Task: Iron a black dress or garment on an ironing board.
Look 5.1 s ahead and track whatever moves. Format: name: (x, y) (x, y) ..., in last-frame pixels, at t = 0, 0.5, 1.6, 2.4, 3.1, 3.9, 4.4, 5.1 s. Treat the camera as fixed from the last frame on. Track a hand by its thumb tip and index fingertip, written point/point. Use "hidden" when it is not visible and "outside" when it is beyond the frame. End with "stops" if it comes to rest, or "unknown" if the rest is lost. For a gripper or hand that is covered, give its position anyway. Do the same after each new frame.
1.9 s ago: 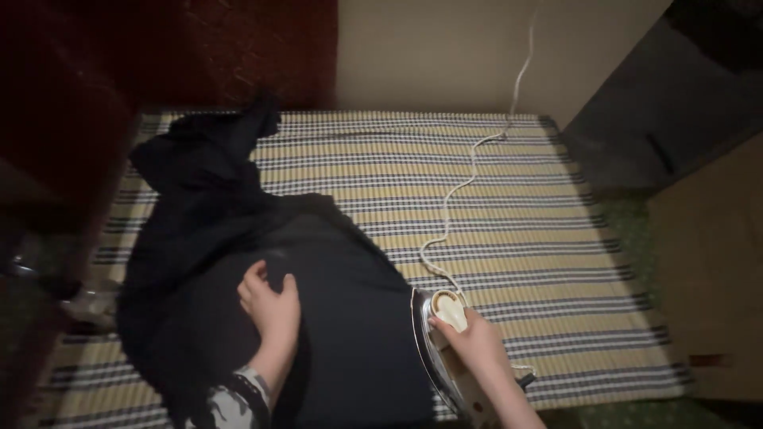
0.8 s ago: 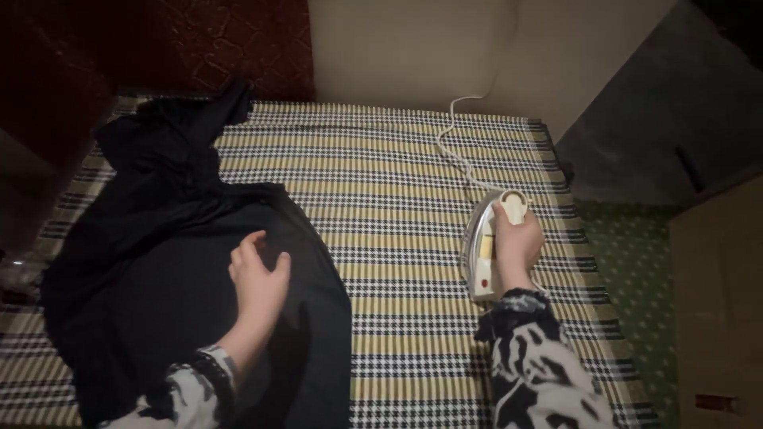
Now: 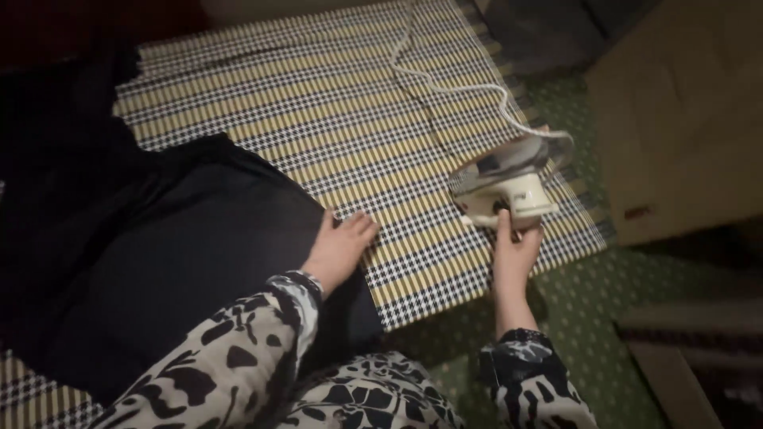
white and chrome clothes iron: (503, 185) (368, 226) (368, 226) (368, 226) (482, 221) (528, 154) (520, 196) (525, 191)
black garment: (167, 244) (139, 223) outside (154, 164) (173, 172) stops
left hand: (358, 242)/(373, 222) (299, 225)/(315, 211) outside outside (229, 102)/(230, 98) (266, 122)/(266, 118) (278, 142)/(276, 137) (137, 307)/(126, 319)
right hand: (505, 215)/(526, 203) (318, 287)/(336, 266) (433, 219)/(437, 188) (376, 309)/(369, 280) (502, 233)/(516, 232) (539, 142)/(535, 157) (524, 216)/(525, 216) (394, 253)/(430, 240)

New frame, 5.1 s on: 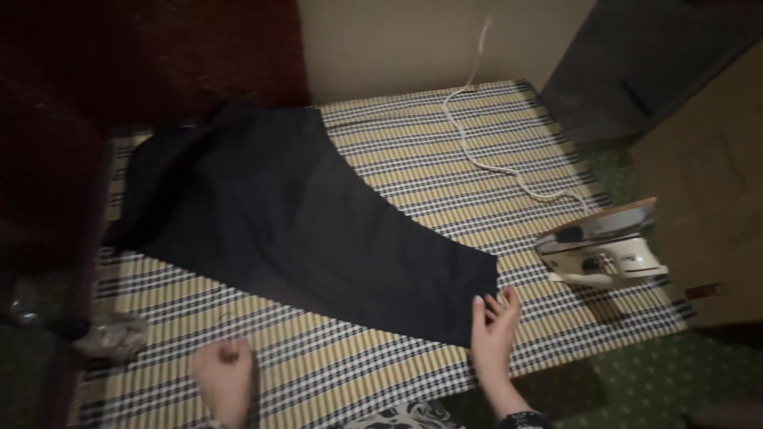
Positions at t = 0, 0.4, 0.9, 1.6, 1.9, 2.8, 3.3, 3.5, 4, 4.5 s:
clear spray bottle with black trigger: (101, 336) (104, 340) (265, 319) (347, 341) (433, 304) (592, 351) (439, 306) (368, 318) (94, 321) (86, 340)
left hand: (243, 344)/(232, 355) (155, 334)/(85, 344) (312, 365)/(308, 317) (151, 306)/(143, 309) (188, 338)/(184, 342) (282, 302)/(281, 304) (432, 367)/(418, 305) (385, 355)/(362, 297) (151, 314)/(107, 318) (169, 345)/(142, 351)
right hand: (484, 300)/(515, 289) (365, 294)/(379, 270) (246, 310)/(289, 252) (320, 270)/(321, 286) (412, 233)/(405, 251) (565, 320)/(556, 329) (407, 300)/(404, 265) (345, 300)/(346, 252) (387, 312)/(394, 294) (477, 328)/(501, 318)

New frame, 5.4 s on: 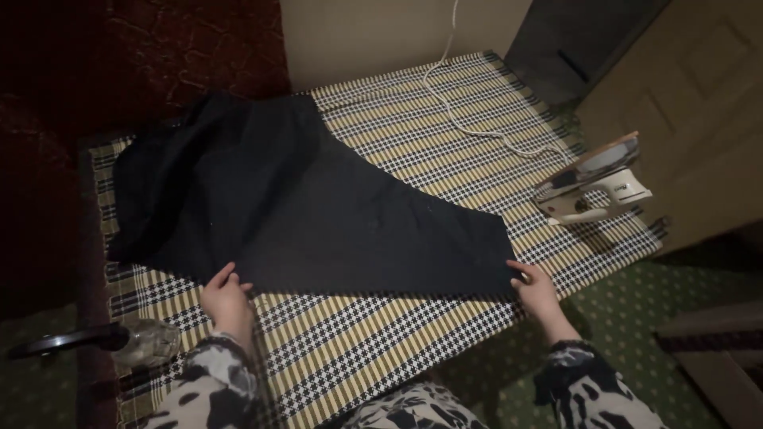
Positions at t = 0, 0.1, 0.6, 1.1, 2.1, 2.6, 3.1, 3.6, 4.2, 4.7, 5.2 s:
white and chrome clothes iron: (594, 185) (594, 185) (594, 185) (595, 166) (493, 242) (469, 265) (445, 255) (477, 248) (446, 232) (408, 206) (437, 241)
black garment: (292, 209) (296, 210) (300, 219) (300, 219) (314, 224) (310, 223) (301, 205) (301, 205) (282, 200) (295, 219) (295, 219)
left hand: (235, 273)/(232, 264) (237, 276)/(236, 266) (247, 294)/(249, 289) (294, 308)/(291, 296) (285, 303)/(284, 294) (264, 286)/(256, 271) (249, 280)/(239, 273) (374, 200)/(378, 184) (364, 158)/(367, 150) (261, 277)/(225, 284) (252, 281)/(235, 289)
right hand: (511, 280)/(509, 261) (512, 287)/(510, 267) (595, 227)/(628, 217) (611, 168)/(605, 167) (471, 218)/(486, 225) (447, 268)/(462, 246) (420, 247)/(427, 236) (456, 233)/(473, 229) (422, 220)/(435, 218) (381, 184)/(399, 184) (410, 226)/(426, 223)

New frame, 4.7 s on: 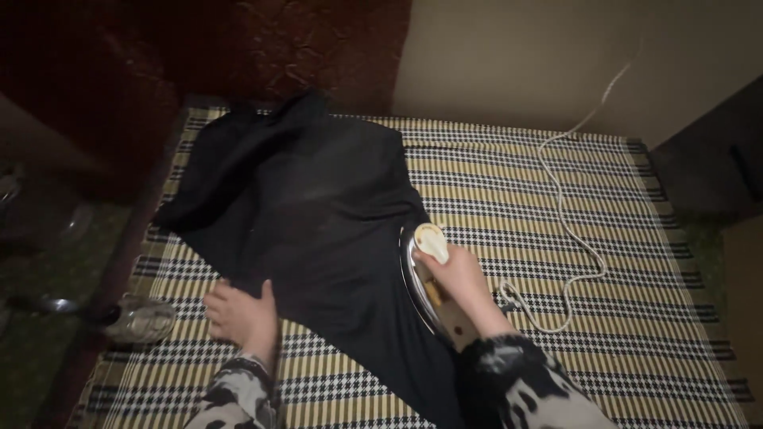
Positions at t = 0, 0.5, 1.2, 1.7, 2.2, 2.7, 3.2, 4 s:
white and chrome clothes iron: (439, 286) (455, 340) (380, 329) (382, 299) (346, 309) (379, 369) (442, 317) (534, 401)
left hand: (264, 285)/(229, 279) (257, 285)/(242, 282) (249, 288)/(242, 287) (246, 287)/(247, 295) (218, 293)/(224, 292) (245, 294)/(255, 307) (285, 312)/(281, 323) (291, 318)/(297, 332)
right hand: (417, 254)/(439, 260) (425, 316)/(446, 319) (323, 335)/(357, 317) (326, 288)/(351, 279) (290, 309)/(316, 294) (322, 377)/(350, 352) (424, 296)/(443, 300) (524, 385)/(531, 385)

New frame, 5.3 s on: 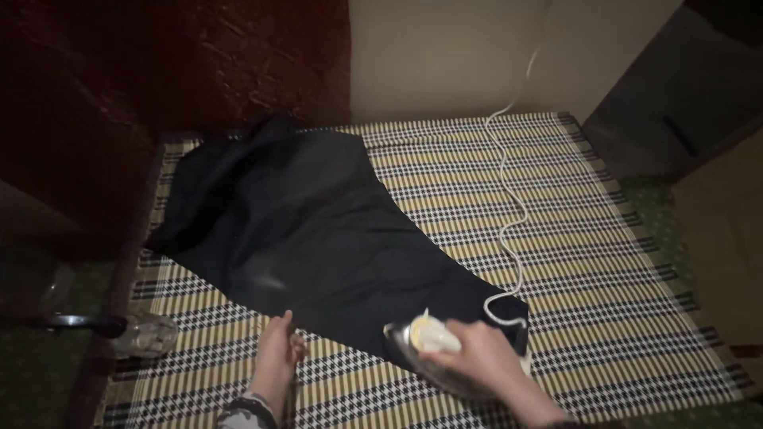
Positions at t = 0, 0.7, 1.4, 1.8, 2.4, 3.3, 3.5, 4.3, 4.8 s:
white and chrome clothes iron: (451, 355) (414, 337) (574, 301) (590, 284) (590, 284) (590, 284) (590, 284) (590, 284) (589, 290)
black garment: (316, 244) (311, 233) (312, 244) (320, 253) (316, 277) (323, 323) (314, 313) (318, 313) (306, 316)
left hand: (288, 312)/(286, 322) (289, 309)/(292, 312) (285, 314)/(286, 323) (324, 334)/(320, 342) (319, 384)/(310, 381) outside outside outside outside
right hand: (424, 361)/(445, 338) (385, 333)/(400, 316) (582, 267)/(593, 276) (509, 304)/(519, 298) (513, 351)/(512, 344) outside/(521, 423) (470, 413)/(477, 397) (579, 332)/(587, 329) (580, 265)/(609, 274)

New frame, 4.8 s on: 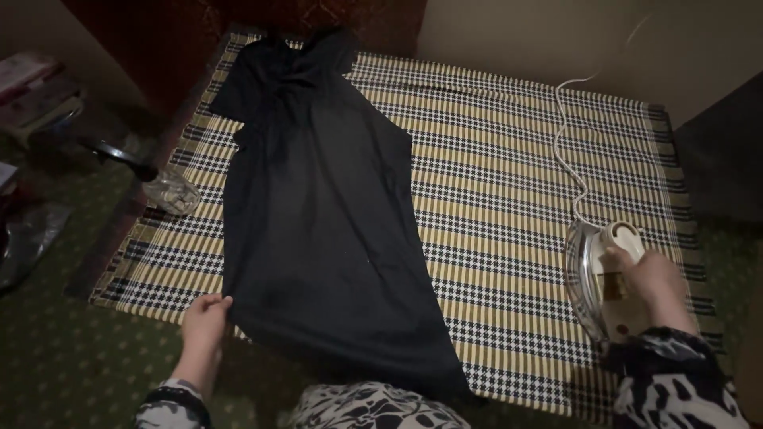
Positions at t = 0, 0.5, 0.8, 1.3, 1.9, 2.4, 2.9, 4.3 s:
white and chrome clothes iron: (612, 284) (549, 338) (466, 348) (433, 320) (388, 325) (341, 307) (315, 274) (266, 263)
black garment: (324, 214) (331, 209) (320, 196) (303, 191) (306, 195) (296, 187) (283, 179) (283, 179)
left hand: (229, 294)/(226, 296) (261, 240)/(264, 246) (229, 238)/(229, 239) (233, 248)/(239, 256) (248, 269)/(242, 284) (220, 206)/(218, 215) (208, 212)/(193, 203) (162, 235)/(163, 237)
right hand: (609, 248)/(640, 268) (539, 309)/(552, 330) (446, 323)/(460, 335) (395, 306)/(418, 303) (340, 309)/(370, 310) (294, 283)/(320, 287) (257, 242)/(291, 255) (199, 231)/(238, 245)

